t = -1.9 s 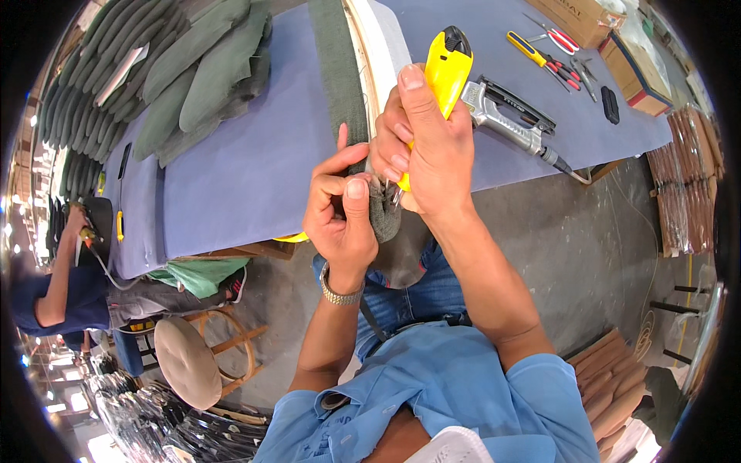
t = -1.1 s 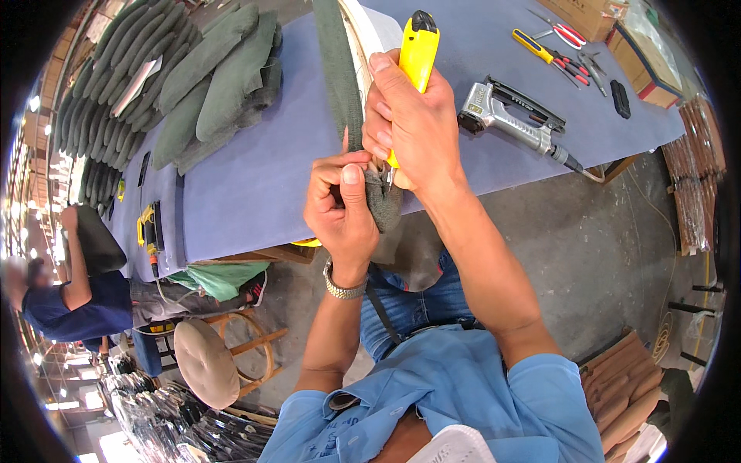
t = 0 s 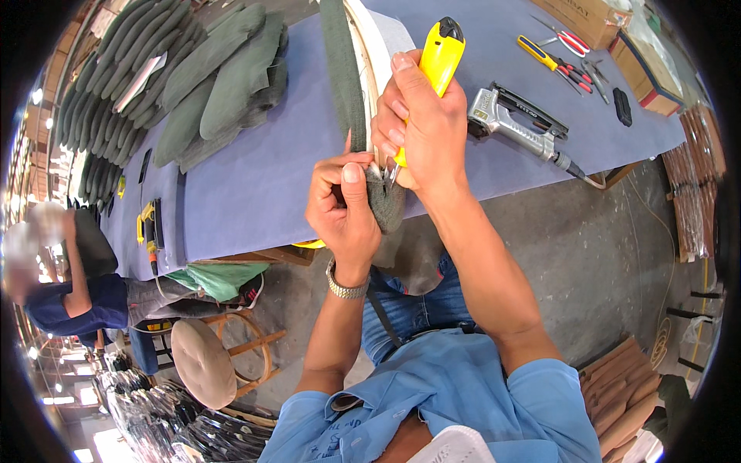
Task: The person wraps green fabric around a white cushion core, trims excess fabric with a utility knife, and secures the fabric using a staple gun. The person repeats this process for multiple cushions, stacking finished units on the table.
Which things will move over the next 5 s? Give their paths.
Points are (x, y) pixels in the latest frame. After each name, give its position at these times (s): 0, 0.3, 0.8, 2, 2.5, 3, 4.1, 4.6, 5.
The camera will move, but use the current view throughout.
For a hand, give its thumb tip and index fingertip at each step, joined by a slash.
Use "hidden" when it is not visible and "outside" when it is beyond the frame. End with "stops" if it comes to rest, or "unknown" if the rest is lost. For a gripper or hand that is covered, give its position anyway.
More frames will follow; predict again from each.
yellow utility knife: (431, 86) (441, 74) (403, 82) (464, 77) (354, 171) (347, 176) (396, 156) (394, 162) (436, 119)
green fabric-covered cushion: (365, 90) (372, 81) (354, 88) (360, 97) (314, 107) (319, 107) (350, 95) (349, 100) (356, 108)
left hand: (353, 164)/(359, 177) (371, 158)/(372, 168) (341, 137)/(306, 89) (379, 87)/(373, 48) (305, 185)/(290, 139) (296, 224)/(299, 201) (327, 193)/(340, 172) (331, 178)/(327, 179) (343, 189)/(341, 192)
right hand: (397, 56)/(398, 74) (411, 42)/(413, 62) (370, 57)/(375, 77) (433, 48)/(413, 45) (332, 177)/(321, 140) (335, 177)/(317, 143) (368, 157)/(358, 126) (364, 164)/(356, 129) (395, 125)/(384, 124)

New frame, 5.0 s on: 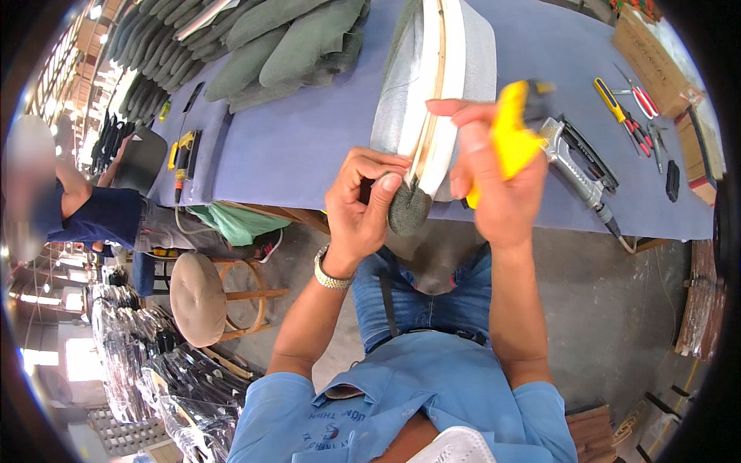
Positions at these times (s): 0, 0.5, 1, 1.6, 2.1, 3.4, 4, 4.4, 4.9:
yellow utility knife: (509, 137) (515, 139) (510, 139) (502, 139) (508, 141) (517, 124) (509, 120) (631, 110) (604, 125)
green fabric-covered cushion: (431, 98) (444, 109) (444, 118) (442, 115) (446, 114) (461, 98) (454, 89) (435, 92) (407, 74)
silver pneumatic staple gun: (575, 164) (575, 164) (575, 164) (575, 164) (575, 164) (575, 164) (575, 164) (575, 164) (558, 148)
left hand: (397, 174)/(393, 176) (405, 179)/(407, 180) (405, 185)/(407, 186) (403, 185)/(406, 186) (405, 184)/(408, 186) (426, 150)/(421, 111) (419, 151)/(390, 90) (427, 168)/(344, 106) (397, 143)/(356, 100)
right hand: (469, 128)/(458, 124) (504, 102)/(493, 89) (491, 100)/(483, 99) (478, 104)/(480, 108) (485, 103)/(483, 107) (492, 89)/(490, 97) (480, 85)/(485, 96) (616, 92)/(610, 89) (561, 161)/(567, 124)

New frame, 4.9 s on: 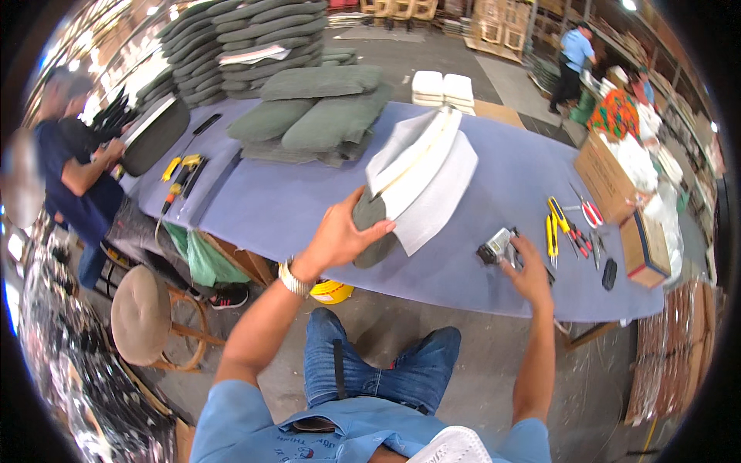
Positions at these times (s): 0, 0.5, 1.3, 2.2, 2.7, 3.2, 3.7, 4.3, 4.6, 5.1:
green fabric-covered cushion: (415, 179) (380, 237) (367, 229) (388, 233) (386, 232) (376, 215) (376, 195) (372, 190) (382, 218) (393, 233)
silver pneumatic staple gun: (509, 251) (525, 242) (520, 264) stops
left hand: (395, 228)/(370, 188) (312, 248)/(328, 209) (302, 222)/(303, 193) (313, 257)/(308, 228) (305, 226)/(302, 211) (298, 197)/(292, 187) (297, 165)/(297, 171) (294, 177)/(296, 173) (298, 222)/(298, 212) (308, 229)/(303, 226)
right hand: (511, 264)/(521, 235) (525, 241)/(538, 219) (302, 208)/(307, 200) (317, 255)/(319, 237) (317, 229)/(314, 212) (302, 191)/(296, 180) (308, 167)/(306, 158) (303, 170)/(308, 163) (309, 213)/(309, 206) (313, 224)/(315, 217)

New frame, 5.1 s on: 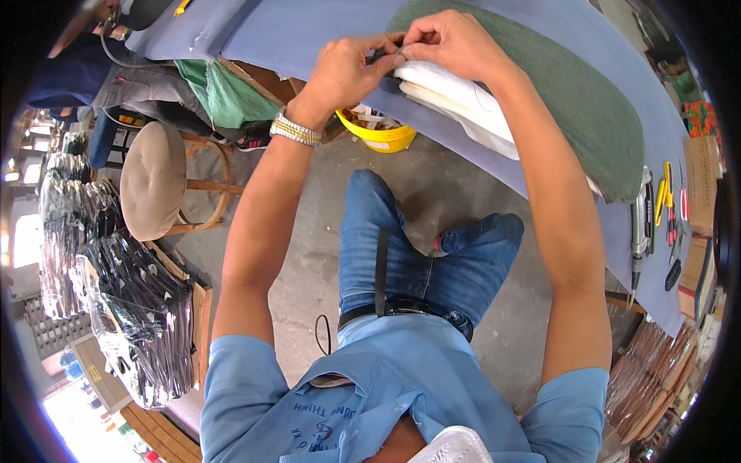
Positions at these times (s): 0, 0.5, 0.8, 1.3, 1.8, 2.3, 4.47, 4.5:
green fabric-covered cushion: (527, 104) (525, 102) (536, 110) (547, 134) (547, 129) (543, 127) (518, 94) (516, 94)
left hand: (396, 58)/(388, 53) (401, 54)/(392, 48) (399, 64)/(390, 50) (385, 60)/(375, 43) (388, 55)/(373, 40) (393, 60)/(378, 41) (396, 75)/(397, 38) (397, 81)/(395, 44)
right hand: (407, 52)/(410, 44) (415, 72)/(416, 57) (408, 62)/(418, 47) (398, 54)/(395, 43) (398, 50)/(398, 39) (391, 49)/(391, 37) (557, 62)/(563, 62) (555, 59)/(561, 63)

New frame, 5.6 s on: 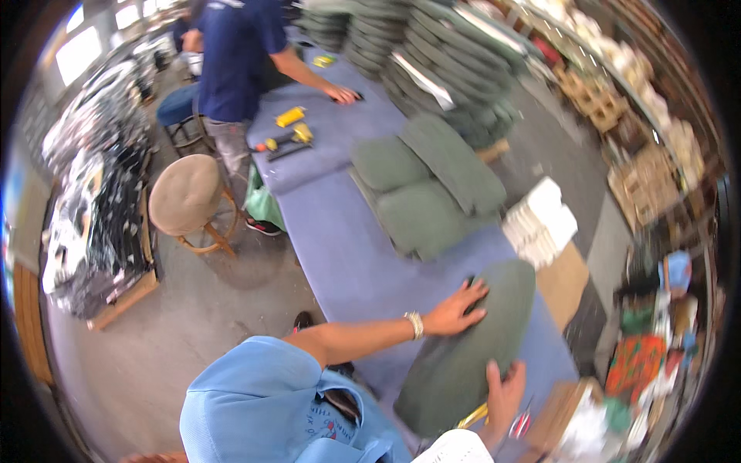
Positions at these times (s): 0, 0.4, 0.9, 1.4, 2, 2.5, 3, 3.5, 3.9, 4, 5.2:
green fabric-covered cushion: (469, 347) (474, 322) (467, 323) (452, 317) (397, 333) (391, 333) (413, 159) (406, 182) stops
green cushion with exposed white core: hidden hidden hidden hidden (497, 30) (497, 30) (497, 30) (497, 30) (497, 30) (497, 30) (521, 20)
left hand: (476, 314)/(478, 289) (462, 307)/(461, 298) (463, 312)/(463, 299) (416, 345)/(420, 307) (337, 300)/(338, 296) (331, 289)/(329, 274) (368, 116)/(368, 107) (374, 147)/(372, 138) (376, 139)/(379, 148) (377, 124)/(375, 125) (372, 134)/(371, 132)
right hand: (484, 364)/(500, 356) (439, 337)/(463, 327) (489, 306)/(494, 301) (442, 343)/(453, 342) (479, 330)/(476, 325) (474, 371)/(484, 362) (501, 268)/(510, 275) (451, 256)/(462, 274) (461, 271)/(468, 285) (523, 206)/(529, 214) (626, 4)/(632, 4)

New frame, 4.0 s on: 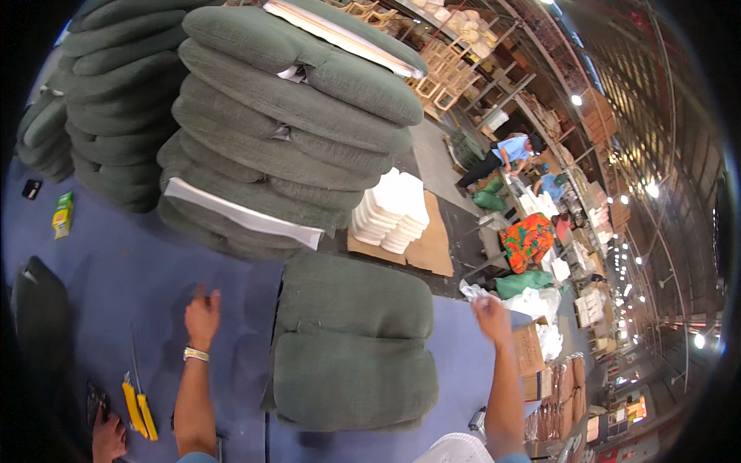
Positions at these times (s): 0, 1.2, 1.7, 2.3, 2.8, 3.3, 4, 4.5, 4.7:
green cushion with exposed white core: (347, 32) (607, 217) outside (472, 454) (447, 420) (417, 391) (425, 405) (441, 406) (428, 392)
left hand: (222, 300)/(215, 294) (210, 292)/(204, 286) (243, 369)/(230, 353) (517, 462)/(516, 431) (461, 436)/(466, 413) (458, 395)/(445, 382) (459, 401)/(450, 389) (464, 404)/(449, 393) (415, 429)/(392, 421)
right hand: (473, 309)/(479, 309) (689, 205)/(692, 205) (606, 404)/(607, 403) outside (518, 408)/(517, 405) (492, 422)/(497, 417) (487, 394)/(491, 390) (489, 396)/(491, 386) (466, 425)/(470, 414)

